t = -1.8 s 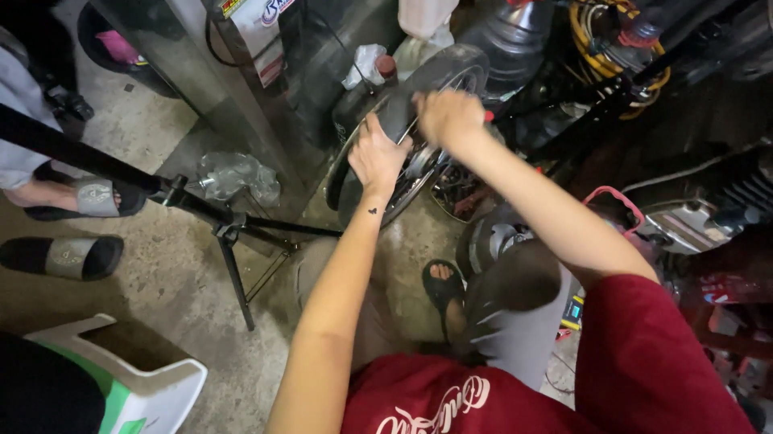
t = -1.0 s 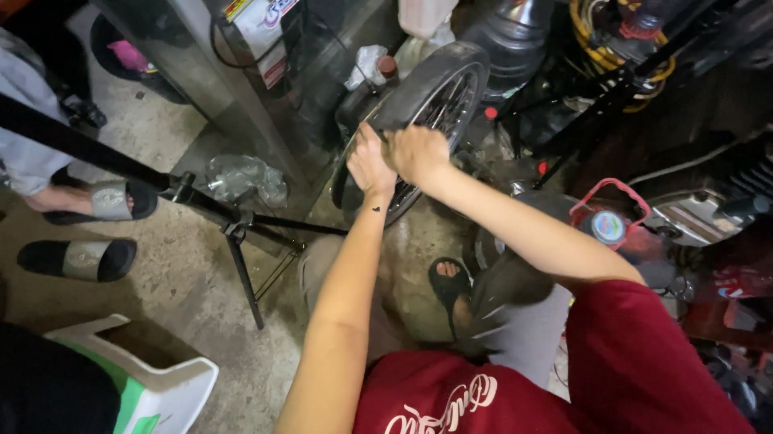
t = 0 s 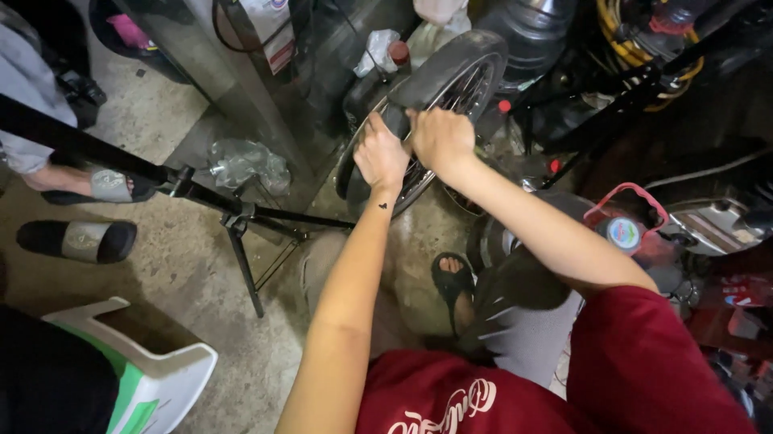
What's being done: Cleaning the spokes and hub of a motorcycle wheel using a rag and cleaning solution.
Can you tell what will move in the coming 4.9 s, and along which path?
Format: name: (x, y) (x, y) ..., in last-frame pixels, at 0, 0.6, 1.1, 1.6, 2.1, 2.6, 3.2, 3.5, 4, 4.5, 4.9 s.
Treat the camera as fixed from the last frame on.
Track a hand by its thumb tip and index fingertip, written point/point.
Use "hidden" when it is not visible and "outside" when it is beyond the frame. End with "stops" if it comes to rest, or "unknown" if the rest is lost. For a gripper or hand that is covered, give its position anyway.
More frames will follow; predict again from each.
small thin cleaning brush: (411, 116) (419, 96) (418, 89) (426, 85) (450, 71) (465, 69) (445, 101) (470, 69) (467, 69) (469, 75) (477, 67)
right hand: (415, 116)/(437, 138) (427, 99)/(438, 109) (431, 95)/(441, 105) (427, 83)/(449, 104) (448, 69)/(471, 93) (471, 72)/(487, 100) (445, 103)/(454, 128) (474, 72)/(479, 100) (471, 74)/(473, 103) (474, 80)/(475, 104) (480, 72)/(484, 99)

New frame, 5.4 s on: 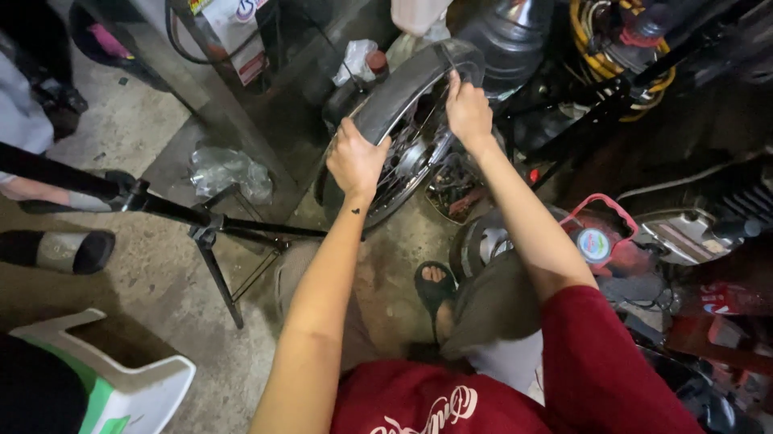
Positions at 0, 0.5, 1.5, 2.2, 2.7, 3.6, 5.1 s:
small thin cleaning brush: (452, 70) (467, 55) (451, 68) (406, 134) (406, 137) (412, 130) (400, 129)
right hand: (453, 75)/(457, 102) (471, 59)/(477, 86) (455, 72)/(466, 101) (408, 139)/(425, 160) (408, 141)/(424, 165) (410, 132)/(427, 156) (403, 134)/(414, 150)

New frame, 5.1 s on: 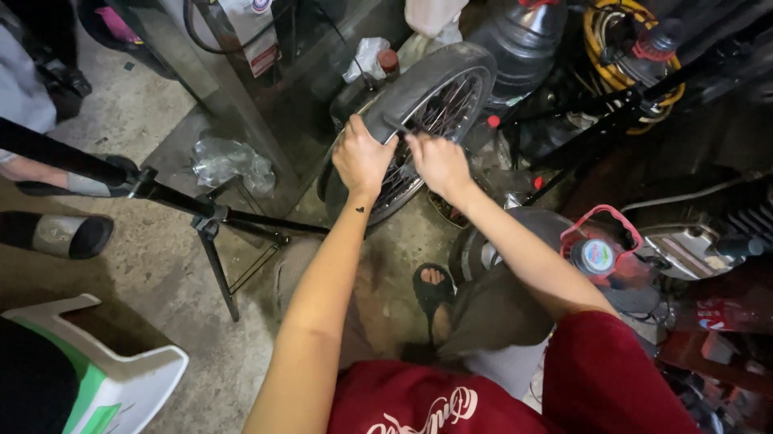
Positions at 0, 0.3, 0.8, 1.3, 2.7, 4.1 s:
small thin cleaning brush: (406, 133) (441, 91) (429, 97) (424, 102) (409, 117) (446, 90)
left hand: (391, 140)/(361, 126) (392, 141)/(363, 128) (390, 145)/(360, 129) (389, 144)/(361, 129) (383, 146)/(355, 133) (403, 121)/(376, 89)
right hand: (409, 138)/(418, 153) (442, 90)/(447, 121) (432, 102)/(445, 130) (425, 103)/(438, 133) (410, 116)/(429, 138) (444, 87)/(450, 117)

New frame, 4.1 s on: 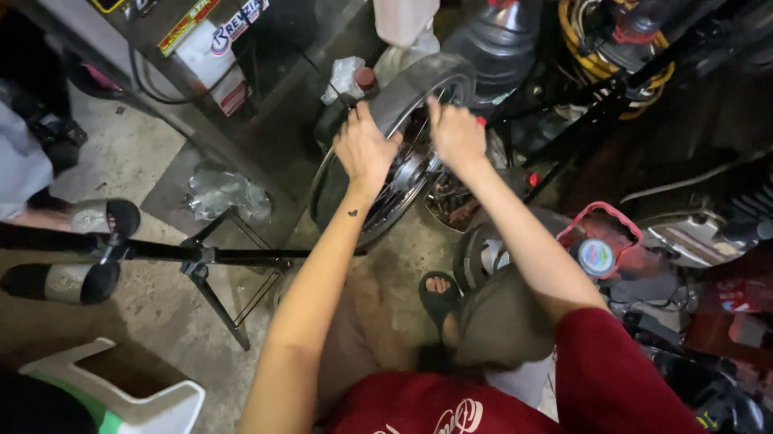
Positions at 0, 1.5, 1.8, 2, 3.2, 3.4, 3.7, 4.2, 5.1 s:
spoked motorcycle wheel: (396, 151) (401, 142) stops
small thin cleaning brush: (434, 101) (443, 154) (401, 172) (415, 157) (404, 158) (399, 174) (416, 203) (398, 173) (417, 133)
left hand: (395, 137)/(365, 109) (410, 116)/(370, 106) (389, 91)/(377, 104) (391, 91)/(382, 108) stops
right hand: (430, 100)/(442, 127) (462, 114)/(444, 126) (419, 132)/(404, 146) (423, 132)/(411, 150) (423, 122)/(409, 140) (417, 132)/(401, 152) (422, 166)/(408, 173) (405, 154)/(424, 132) (434, 110)/(449, 98)

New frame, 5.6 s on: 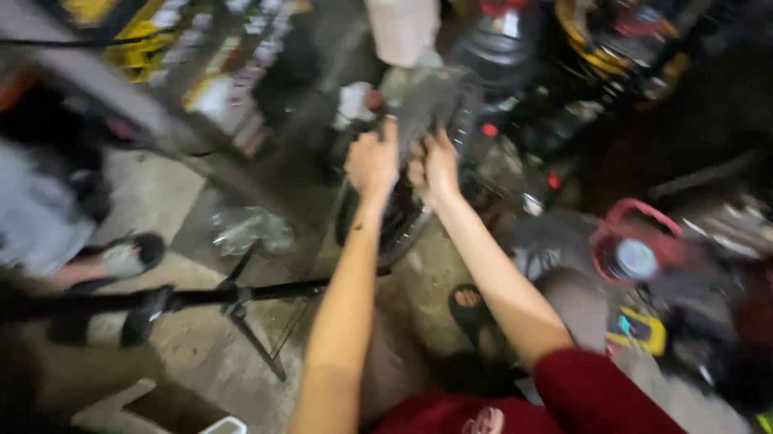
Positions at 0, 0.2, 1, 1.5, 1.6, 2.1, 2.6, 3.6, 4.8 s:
spoked motorcycle wheel: (413, 163) (409, 162) (415, 157) (415, 163) (415, 167) (411, 175) (416, 182) (397, 181) hidden
small thin cleaning brush: (425, 157) (446, 146) (397, 224) (378, 263) (379, 281) (525, 247) (646, 368) (550, 405) (517, 359)
left hand: (390, 119)/(382, 147) (398, 111)/(394, 142) (393, 115)/(385, 144) (388, 124)/(382, 145) (388, 124)/(385, 145) (402, 157)/(368, 132) (393, 164)/(366, 133) (363, 154)/(355, 164) unknown
right hand: (429, 135)/(428, 122) (452, 119)/(450, 114) (400, 209)/(406, 185) (384, 244)/(385, 227) (382, 274)/(381, 256) (537, 263)/(525, 258) (655, 381)/(651, 357) (556, 403)/(553, 399) outside

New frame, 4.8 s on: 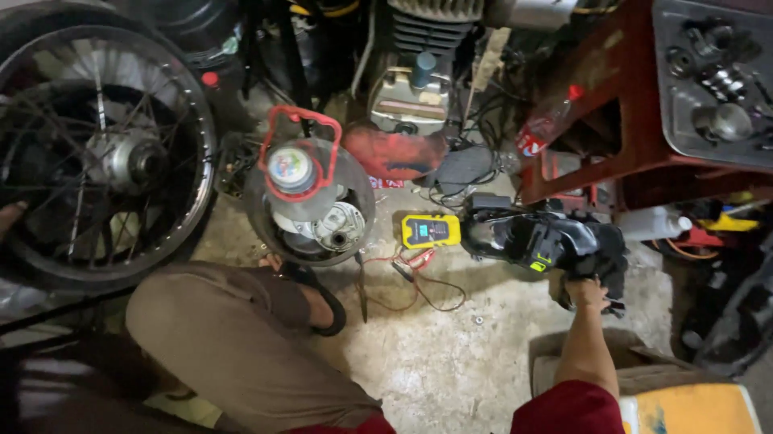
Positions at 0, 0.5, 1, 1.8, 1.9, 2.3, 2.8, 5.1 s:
spoked motorcycle wheel: hidden (75, 171) (59, 177) outside stops
dark rag: (600, 268) (648, 282) (569, 289) outside outside outside outside outside
right hand: (564, 273)/(588, 277) (677, 270)/(680, 285) (634, 210)/(624, 209) outside outside (14, 100)/outside (31, 128)/outside unknown

